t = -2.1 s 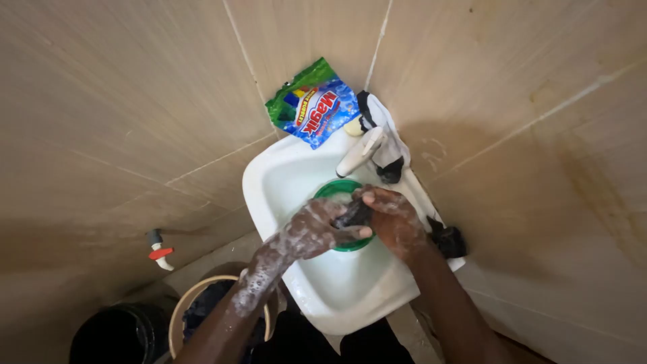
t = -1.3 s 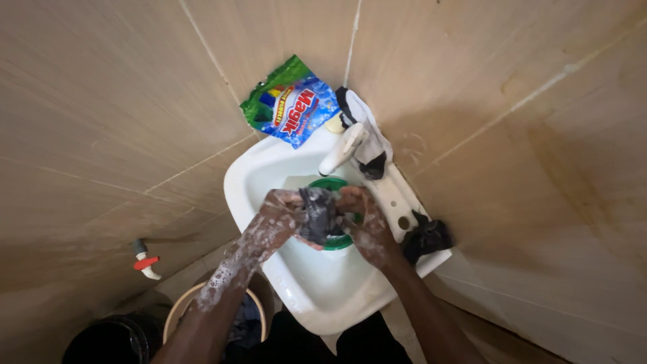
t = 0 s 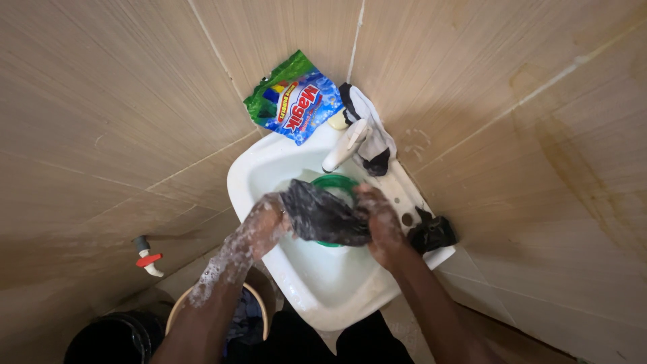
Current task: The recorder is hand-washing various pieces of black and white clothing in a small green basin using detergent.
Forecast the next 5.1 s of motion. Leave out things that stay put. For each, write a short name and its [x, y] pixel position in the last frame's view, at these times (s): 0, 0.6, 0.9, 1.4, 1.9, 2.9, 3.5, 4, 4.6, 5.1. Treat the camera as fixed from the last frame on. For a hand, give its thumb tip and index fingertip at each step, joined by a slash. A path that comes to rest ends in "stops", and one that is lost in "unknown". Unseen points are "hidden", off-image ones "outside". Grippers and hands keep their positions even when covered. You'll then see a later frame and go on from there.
black sock: [323, 215] [331, 222] [312, 233] [337, 223] [337, 206] [338, 214] [340, 228] [342, 220] [330, 218] [337, 217]
left hand: [305, 205]/[310, 202] [316, 207]/[320, 206] [317, 208]/[328, 210] [316, 200]/[328, 207] [328, 206]/[328, 192] [320, 195]/[323, 196] [322, 200]/[335, 196] [327, 203]/[345, 205] [303, 192]/[307, 197] [331, 215]/[332, 205]
right hand: [367, 190]/[356, 187] [351, 189]/[336, 196] [323, 229]/[314, 219] [332, 207]/[331, 207] [348, 196]/[354, 198] [351, 213]/[350, 226] [344, 206]/[342, 215] [343, 196]/[344, 213] [346, 220]/[349, 230] [344, 214]/[344, 203]

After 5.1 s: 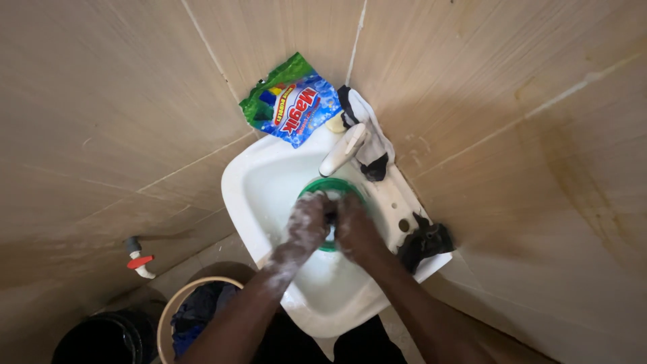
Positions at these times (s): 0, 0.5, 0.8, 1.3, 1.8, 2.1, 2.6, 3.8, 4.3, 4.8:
black sock: [331, 216] [330, 212] [322, 217] [328, 212] [329, 216] [333, 215] [327, 237] [344, 226] [328, 243] [318, 226]
left hand: [325, 214]/[326, 204] [313, 200]/[316, 192] [304, 197]/[316, 200] [313, 198]/[318, 203] [323, 226]/[318, 216] [335, 232]/[324, 221] [326, 211]/[327, 217] [331, 224]/[322, 216] [344, 231]/[310, 207] [340, 233]/[318, 224]
right hand: [337, 213]/[337, 202] [338, 213]/[331, 205] [354, 200]/[346, 197] [374, 201]/[350, 211] [327, 213]/[324, 215] [321, 211]/[321, 215] [327, 211]/[331, 218] [361, 207]/[365, 203] [336, 197]/[335, 201] [339, 199]/[337, 211]

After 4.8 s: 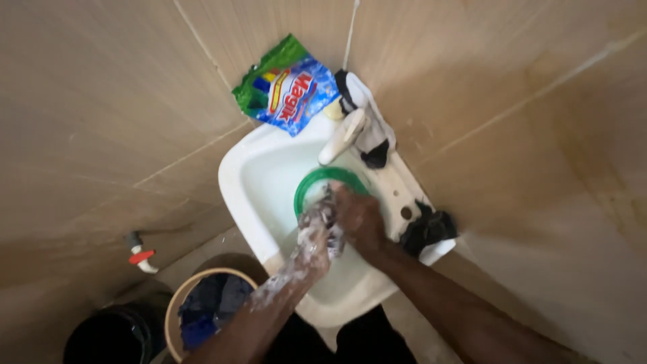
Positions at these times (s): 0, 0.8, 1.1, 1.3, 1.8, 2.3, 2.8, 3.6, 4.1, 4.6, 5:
black sock: [326, 220] [338, 205] [335, 200] [337, 208] [314, 237] [333, 230] [343, 205] [335, 215] [342, 215] [333, 236] [333, 222]
left hand: [348, 226]/[326, 218] [343, 201]/[342, 196] [311, 201]/[314, 188] [324, 213]/[330, 200] [333, 213]/[333, 204] [333, 203]/[335, 196] [336, 206]/[339, 198] [326, 193]/[339, 202] [327, 195]/[326, 193] [331, 193]/[345, 201] [338, 199]/[346, 195]
right hand: [347, 193]/[345, 205] [335, 211]/[338, 203] [366, 207]/[355, 195] [369, 196]/[358, 197] [305, 241]/[301, 228] [341, 206]/[346, 200] [342, 207]/[343, 206] [338, 190]/[346, 186] [376, 196]/[358, 210] [348, 205]/[348, 210] [353, 197]/[354, 198]

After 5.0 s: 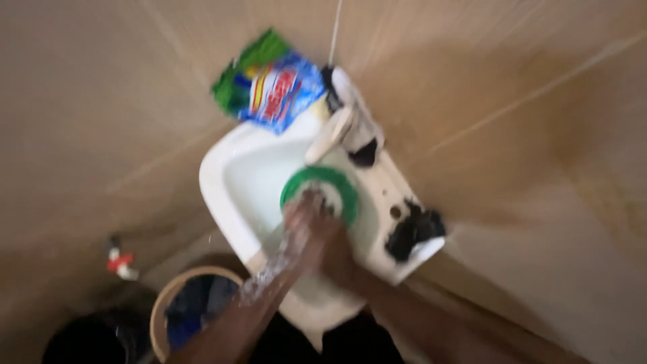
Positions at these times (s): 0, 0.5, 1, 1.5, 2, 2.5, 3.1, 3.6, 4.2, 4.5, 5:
black sock: [312, 215] [310, 198] [333, 207] [330, 205] [327, 202] [326, 195] [372, 96] [349, 98] stops
black sock: [312, 203] [312, 203] [312, 203] [312, 203] [312, 203] [312, 203] [312, 203] [324, 200] [329, 203] [313, 197] [320, 189]
left hand: [316, 191]/[324, 186] [294, 199]/[310, 182] [313, 188]/[317, 198] [339, 216]/[340, 206] [291, 206]/[298, 199] [321, 212]/[312, 196] [341, 83]/[323, 70] [324, 187]/[319, 178] [328, 206]/[327, 185] [300, 193]/[289, 183] [286, 190]/[280, 183]
right hand: [331, 188]/[332, 189] [325, 209]/[328, 209] [339, 187]/[324, 187] [347, 190]/[335, 184] [318, 182]/[302, 183] [335, 178]/[320, 171] [379, 150]/[391, 125] [369, 130]/[355, 91] [349, 213]/[341, 192] [336, 216]/[336, 214] [350, 192]/[357, 167]

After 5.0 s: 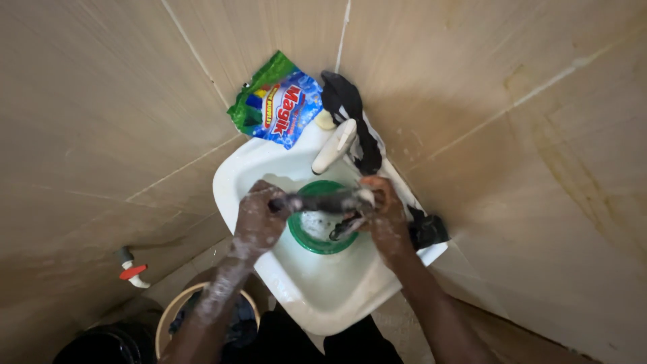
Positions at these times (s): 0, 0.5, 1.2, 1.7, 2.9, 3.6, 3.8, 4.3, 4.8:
black sock: [326, 203] [303, 197] [321, 228] [303, 234] [315, 210] [320, 213] [312, 211] [314, 229] [320, 218]
left hand: [294, 204]/[288, 197] [252, 169]/[263, 171] [297, 197]/[308, 208] [322, 202]/[316, 199] [315, 207]/[314, 199] [309, 215]/[304, 213] [302, 194]/[296, 204] [318, 210]/[317, 216] [328, 207]/[331, 203]
right hand: [354, 206]/[361, 183] [343, 191]/[343, 204] [329, 192]/[321, 196] [314, 217]/[310, 214] [318, 224]/[318, 211] [365, 207]/[355, 205] [346, 215]/[347, 230] [334, 216]/[333, 213] [335, 196]/[337, 199]

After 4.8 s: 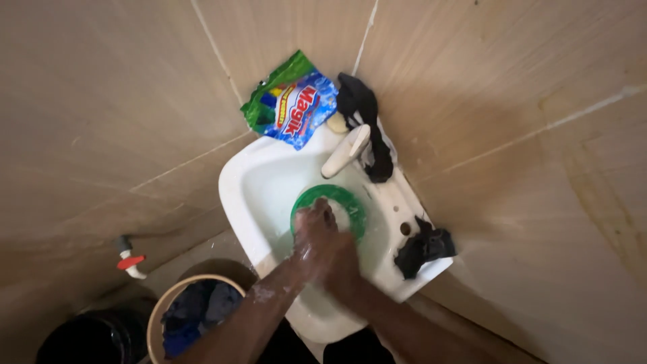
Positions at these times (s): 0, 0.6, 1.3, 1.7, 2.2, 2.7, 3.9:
black sock: [327, 222] [315, 227] [346, 243] [345, 227] [348, 208] [346, 212] [341, 231]
left hand: [336, 211]/[338, 207] [314, 212]/[322, 215] [344, 244]/[338, 227] [342, 235]/[339, 229] [334, 212]/[340, 214] [339, 212]/[348, 211] [343, 221]/[347, 221]
right hand: [343, 201]/[344, 203] [340, 232]/[343, 215] [360, 223]/[359, 230] [347, 234]/[352, 221] [336, 234]/[342, 233] [343, 224]/[344, 229] [342, 263]/[338, 223]

